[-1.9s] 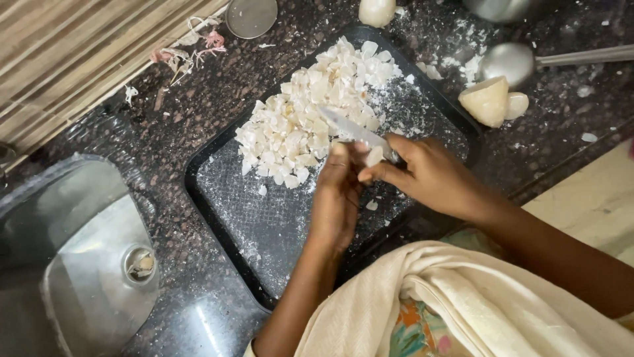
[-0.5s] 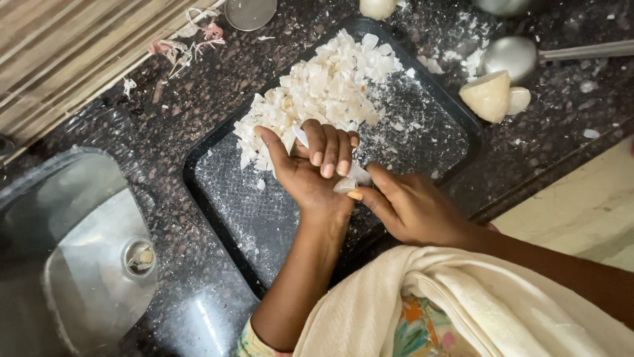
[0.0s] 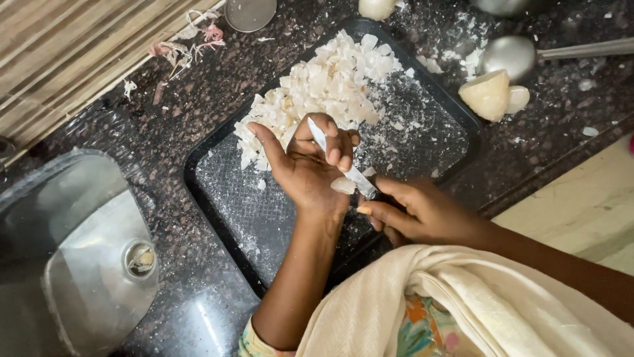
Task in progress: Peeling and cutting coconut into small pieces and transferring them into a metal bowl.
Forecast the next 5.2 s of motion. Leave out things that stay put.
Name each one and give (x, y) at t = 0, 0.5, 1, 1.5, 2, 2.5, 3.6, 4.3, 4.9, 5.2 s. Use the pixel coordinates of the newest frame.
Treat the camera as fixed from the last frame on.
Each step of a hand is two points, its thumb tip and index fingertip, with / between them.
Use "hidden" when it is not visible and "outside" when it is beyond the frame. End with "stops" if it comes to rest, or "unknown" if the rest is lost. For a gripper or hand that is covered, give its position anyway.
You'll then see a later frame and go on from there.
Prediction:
knife with blue handle: (361, 182) (363, 182) (359, 179) (389, 113) (391, 129) (380, 147) (379, 145) (347, 177) (345, 176) (339, 173)
small white coconut piece: (343, 185) (347, 182) (349, 172) (307, 109) hidden hidden hidden hidden hidden hidden
small white coconut piece: hidden hidden hidden hidden (340, 156) (378, 166) (378, 160) (341, 185) (343, 176) (335, 174)
left hand: (247, 129)/(326, 141) (248, 120)/(317, 152) (258, 104)/(304, 146) (298, 105)/(304, 103) (335, 163)/(332, 149) (362, 172)/(365, 163) (359, 158)/(368, 157) (248, 129)/(305, 163) (257, 121)/(304, 158) (254, 126)/(294, 157)
right hand: (368, 212)/(371, 212) (366, 210)/(366, 179) (360, 208)/(358, 174) (396, 136)/(398, 134) (402, 155)/(391, 149) (381, 188)/(371, 165) (381, 172)/(372, 168) (356, 194)/(354, 195) (357, 191)/(345, 192) (350, 187)/(350, 184)

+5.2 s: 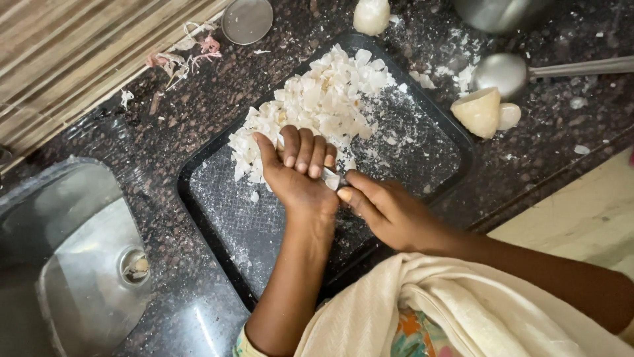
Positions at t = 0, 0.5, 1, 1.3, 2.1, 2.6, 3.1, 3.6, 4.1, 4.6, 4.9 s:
knife with blue handle: (335, 179) (366, 120) (448, 151) (436, 152) (385, 157) (388, 163) (380, 167) (376, 154) (374, 151) (375, 155) (370, 161)
small white coconut piece: (331, 180) (262, 134) hidden hidden hidden hidden hidden hidden hidden hidden hidden
small white coconut piece: hidden hidden hidden (341, 141) (389, 176) (389, 175) (392, 182) (342, 155) (359, 163) (368, 168) (372, 175)
left hand: (250, 132)/(290, 164) (254, 140)/(256, 135) (324, 160)/(314, 142) (344, 153)/(340, 142) (377, 178)/(386, 175) (375, 177)/(381, 173) (375, 177)/(384, 175) (342, 165)/(337, 150) (353, 172)/(355, 158) (356, 177)/(358, 166) (362, 185)/(363, 176)
right hand: (346, 194)/(346, 191) (373, 138)/(373, 144) (450, 157)/(448, 180) (440, 164)/(431, 182) (389, 193)/(379, 189) (387, 192)/(382, 185) (385, 201)/(369, 186) (377, 179)/(382, 170) (374, 177)/(395, 154) (371, 182)/(358, 171) (369, 190)/(352, 181)

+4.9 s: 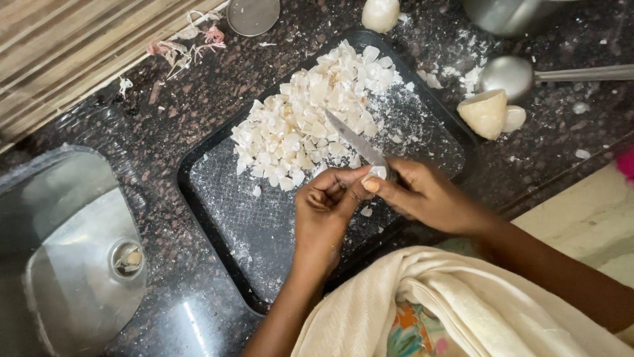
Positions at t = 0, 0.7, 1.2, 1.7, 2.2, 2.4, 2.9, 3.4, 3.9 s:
knife with blue handle: (374, 159) (361, 178) (475, 115) (537, 104) (550, 100) (552, 98) (591, 98) (591, 98) (562, 106)
small white coconut piece: (376, 173) (353, 186) hidden hidden hidden hidden hidden hidden hidden
tiny white coconut chip: hidden hidden outside outside (350, 37) (369, 57) hidden hidden hidden
left hand: (366, 183)/(368, 173) (354, 193)/(354, 183) (325, 149)/(330, 140) outside (325, 11)/(317, 6) (368, 54)/(364, 54) (395, 25)/(400, 17) (433, 81)/(434, 66) (408, 63)/(409, 60)
right hand: (373, 188)/(355, 179) (363, 201)/(360, 203) (488, 114)/(476, 160) (551, 103)/(524, 153) (566, 99)/(535, 147) (568, 99)/(534, 146) (608, 94)/(569, 143) (614, 92)/(569, 142) (549, 114)/(566, 103)

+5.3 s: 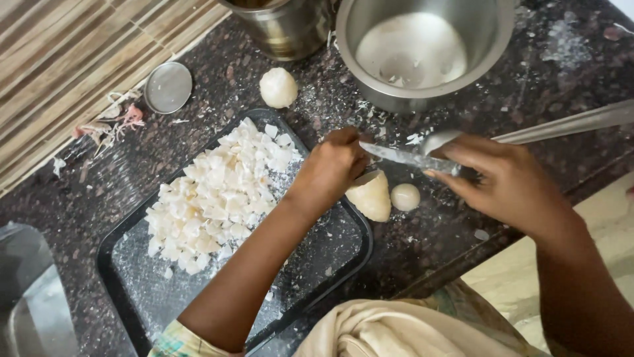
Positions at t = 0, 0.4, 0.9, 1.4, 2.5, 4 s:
knife with blue handle: (438, 165) (454, 150) (444, 158) (427, 159) (325, 227) (263, 220)
round peeled coconut chunk: (278, 87) (278, 87) (278, 87) (278, 87) (292, 244) (244, 230)
left hand: (361, 157)/(363, 148) (262, 175)/(263, 169) (325, 159)/(334, 150) (271, 125)/(260, 114) (312, 276)/(281, 214) (217, 211)/(244, 204)
right hand: (438, 176)/(434, 156) (453, 165)/(455, 146) (442, 174)/(439, 152) (421, 176)/(420, 160) (316, 272)/(314, 226) (249, 254)/(275, 242)

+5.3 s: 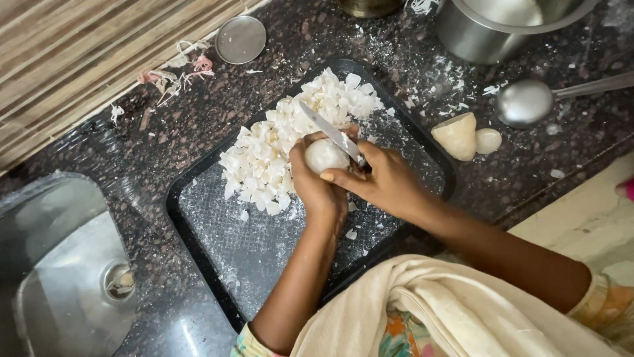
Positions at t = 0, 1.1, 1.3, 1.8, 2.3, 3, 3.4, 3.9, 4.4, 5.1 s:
knife with blue handle: (353, 152) (342, 150) (335, 153) (353, 138) (346, 151) (340, 156) (341, 156) (340, 161) (353, 145) (342, 157)
round peeled coconut chunk: (327, 157) (326, 148) (320, 144) (327, 155) (328, 173) (324, 160) (330, 160) (323, 154) (334, 163) (326, 166)
left hand: (297, 144)/(324, 135) (295, 137)/(319, 134) (290, 134)/(314, 130) (279, 141)/(325, 132) (300, 144)/(320, 148) (293, 141)/(313, 138) (302, 139)/(325, 137) (292, 143)/(312, 136) (290, 150)/(321, 144) (287, 164)/(311, 151)
right hand: (328, 178)/(342, 150) (333, 166)/(350, 184) (335, 162)/(364, 195) (333, 184)/(352, 145) (328, 207)/(352, 155) (330, 185)/(344, 177) (333, 185)/(352, 159) (335, 176)/(363, 194) (337, 187)/(352, 132) (328, 188)/(348, 177)

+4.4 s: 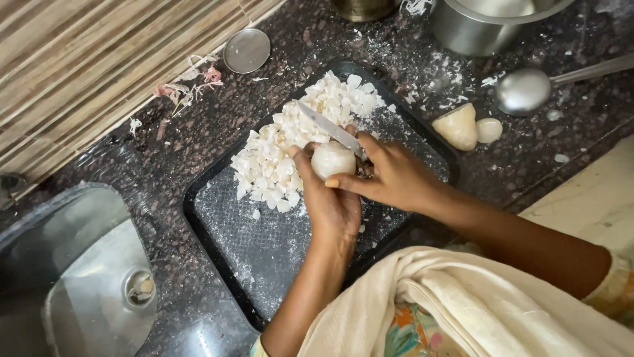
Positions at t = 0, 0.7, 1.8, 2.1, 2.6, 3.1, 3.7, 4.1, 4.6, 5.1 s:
knife with blue handle: (351, 144) (341, 155) (335, 167) (335, 167) (336, 168) (352, 146) (367, 142) (408, 140) (450, 128) (456, 132)
round peeled coconut chunk: (333, 162) (326, 165) (328, 177) (331, 176) (326, 166) (320, 162) (329, 164) (324, 157) (390, 147) (400, 126)
left hand: (291, 151)/(320, 144) (288, 164)/(311, 151) (290, 160)/(313, 154) (292, 160)/(321, 154) (291, 157)/(320, 147) (292, 144)/(312, 137) (313, 153)/(335, 140) (293, 142)/(327, 139) (409, 166)/(391, 117) (406, 148)/(402, 97)
right hand: (336, 184)/(349, 132) (328, 186)/(348, 175) (333, 200)/(351, 170) (338, 196)/(357, 165) (336, 182)/(360, 179) (356, 149)/(373, 177) (353, 173)/(361, 152) (418, 168)/(412, 128) (464, 150)/(454, 127) (478, 174)/(467, 151)

